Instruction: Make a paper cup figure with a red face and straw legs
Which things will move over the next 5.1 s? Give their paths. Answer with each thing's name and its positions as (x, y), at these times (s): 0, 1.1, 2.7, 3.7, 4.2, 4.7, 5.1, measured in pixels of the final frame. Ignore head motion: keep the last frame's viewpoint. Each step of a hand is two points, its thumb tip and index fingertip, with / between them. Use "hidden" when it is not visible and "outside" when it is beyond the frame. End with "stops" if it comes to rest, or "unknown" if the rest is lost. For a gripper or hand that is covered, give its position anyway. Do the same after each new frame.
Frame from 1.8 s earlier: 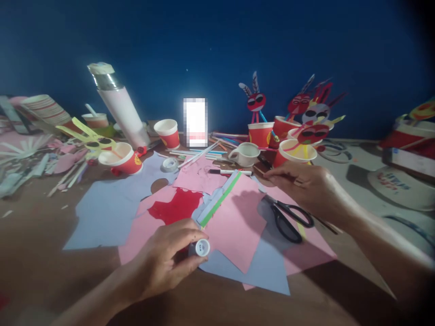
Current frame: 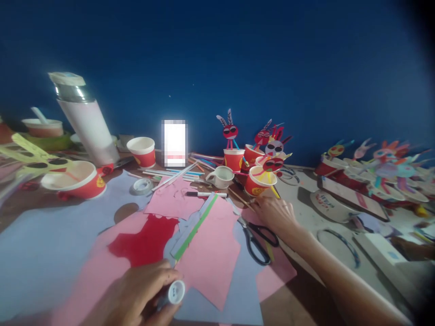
white glue stick: hidden (177, 295) hidden (172, 288) (175, 288) (177, 292) (182, 287)
black and clear pen: hidden (205, 232) (193, 230) (217, 214) (252, 191) (219, 244) (213, 239)
clear pen cap: hidden (189, 265) (180, 230) (196, 222) stops
right hand: (252, 201)/(257, 206) (216, 202)/(212, 207) (195, 230)/(188, 227) (222, 217)/(202, 203) (240, 193)/(231, 188) (200, 260)/(203, 274) (192, 252)/(197, 274)

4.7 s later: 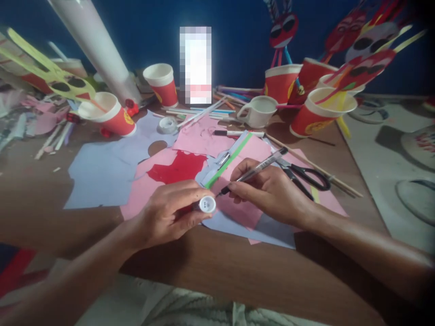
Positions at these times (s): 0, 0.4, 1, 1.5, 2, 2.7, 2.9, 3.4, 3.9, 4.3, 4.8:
black and clear pen: (253, 172) (247, 164) (195, 150) (179, 155) (180, 161) (187, 157) (197, 155) (254, 191) (272, 241) (264, 256) (268, 250)
right hand: (231, 185)/(233, 197) (221, 177)/(227, 196) (190, 170)/(205, 186) (185, 176)/(201, 190) (184, 183)/(203, 191) (187, 183)/(200, 191) (192, 182)/(203, 190) (223, 205)/(225, 207) (235, 228)/(235, 233) (225, 237)/(228, 241) (230, 233)/(230, 240)

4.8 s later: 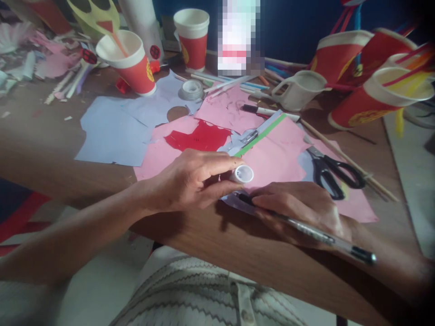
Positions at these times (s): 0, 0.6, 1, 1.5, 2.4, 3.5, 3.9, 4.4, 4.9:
white glue stick: (243, 175) (242, 176) (242, 176) (242, 175) (235, 178) (187, 111) (202, 110) (192, 99) (194, 95)
black and clear pen: (307, 230) (312, 185) (273, 131) (239, 120) (238, 127) (296, 159) (294, 151) (306, 146) (321, 139)
left hand: (244, 186)/(240, 183) (241, 186)/(245, 178) (241, 186)/(245, 178) (242, 185)/(238, 183) (233, 184)/(240, 179) (198, 89)/(206, 98) (215, 95)/(214, 100) (200, 105)/(198, 101) (199, 93)/(198, 90)
right hand: (257, 208)/(257, 215) (264, 185)/(256, 183) (244, 153)/(252, 172) (224, 147)/(236, 157) (228, 143)/(238, 155) (287, 168)/(277, 145) (275, 159)/(273, 135) unknown

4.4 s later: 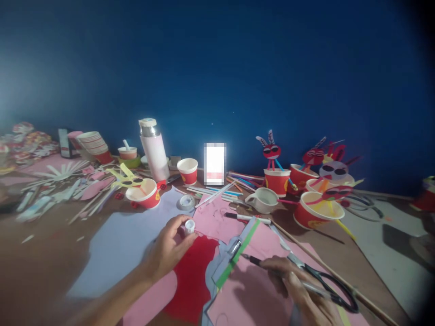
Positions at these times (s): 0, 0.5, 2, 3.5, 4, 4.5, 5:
white glue stick: (188, 229) (191, 228) (195, 239) stops
black and clear pen: (284, 277) (289, 275) (242, 266) (151, 203) (189, 223) (196, 227) (204, 252)
white marker with black cap: (247, 218) (247, 218) (247, 218) (243, 219) (269, 231) (283, 226) (296, 232)
left hand: (194, 233)/(193, 226) (193, 227)/(193, 218) (216, 262)/(225, 263) (151, 210)/(156, 212) (186, 231)/(189, 228) (192, 234)/(196, 237) (203, 254)/(209, 249)

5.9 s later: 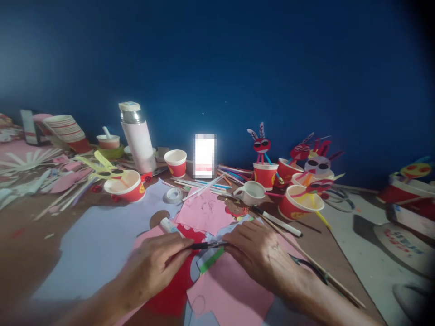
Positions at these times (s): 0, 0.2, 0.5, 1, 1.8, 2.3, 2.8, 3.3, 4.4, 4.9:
white glue stick: (170, 227) (170, 227) (170, 227) (170, 227) (170, 227) hidden hidden hidden (224, 266) (215, 294)
black and clear pen: (192, 247) (194, 250) (199, 255) (213, 224) (213, 224) (212, 218) (234, 234) (226, 246) (258, 245) (263, 310)
clear pen cap: (217, 244) (215, 248) (214, 254) (227, 220) (227, 220) (225, 217) (252, 246) (246, 265) hidden hidden
pink paper with green strip: (232, 290) (232, 290) (232, 290) (232, 290) (243, 301) stops
left hand: (189, 250)/(200, 245) (189, 254)/(200, 249) (189, 257)/(201, 252) (179, 236)/(187, 235) (195, 286)/(190, 308) (193, 231)/(197, 235) (196, 237)/(202, 235) (204, 235)/(209, 233) (218, 269)/(227, 263) (226, 307)/(226, 301)
right hand: (228, 245)/(225, 246) (225, 249)/(223, 251) (222, 253)/(217, 260) (237, 220)/(229, 215) (246, 239)/(239, 241) (232, 213)/(226, 214) (250, 243)/(244, 244) (245, 256)/(239, 264) (237, 268)/(239, 261) (239, 299)/(261, 318)

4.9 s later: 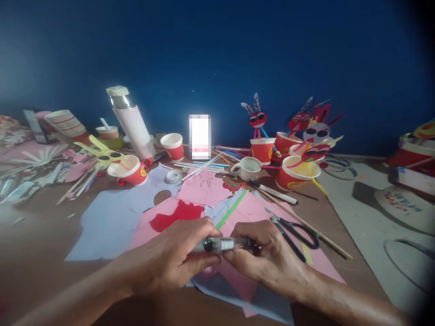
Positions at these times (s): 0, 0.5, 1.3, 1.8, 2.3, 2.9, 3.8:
white glue stick: (203, 245) (216, 238) (218, 242) (209, 254) (199, 226) (208, 238) (208, 247)
black and clear pen: (230, 244) (207, 215) (211, 217) (204, 247) (205, 217) (227, 196) (226, 200)
left hand: (215, 256)/(216, 253) (225, 247)/(223, 234) (219, 256)/(216, 240) (210, 271)/(217, 267) (200, 231)/(200, 222) (211, 247)/(216, 243) (210, 257)/(216, 245)
right hand: (226, 250)/(245, 263) (220, 234)/(227, 245) (213, 249)/(224, 259) (218, 263)/(236, 278) (226, 225)/(223, 226) (242, 203)/(238, 205) (241, 205)/(237, 207)

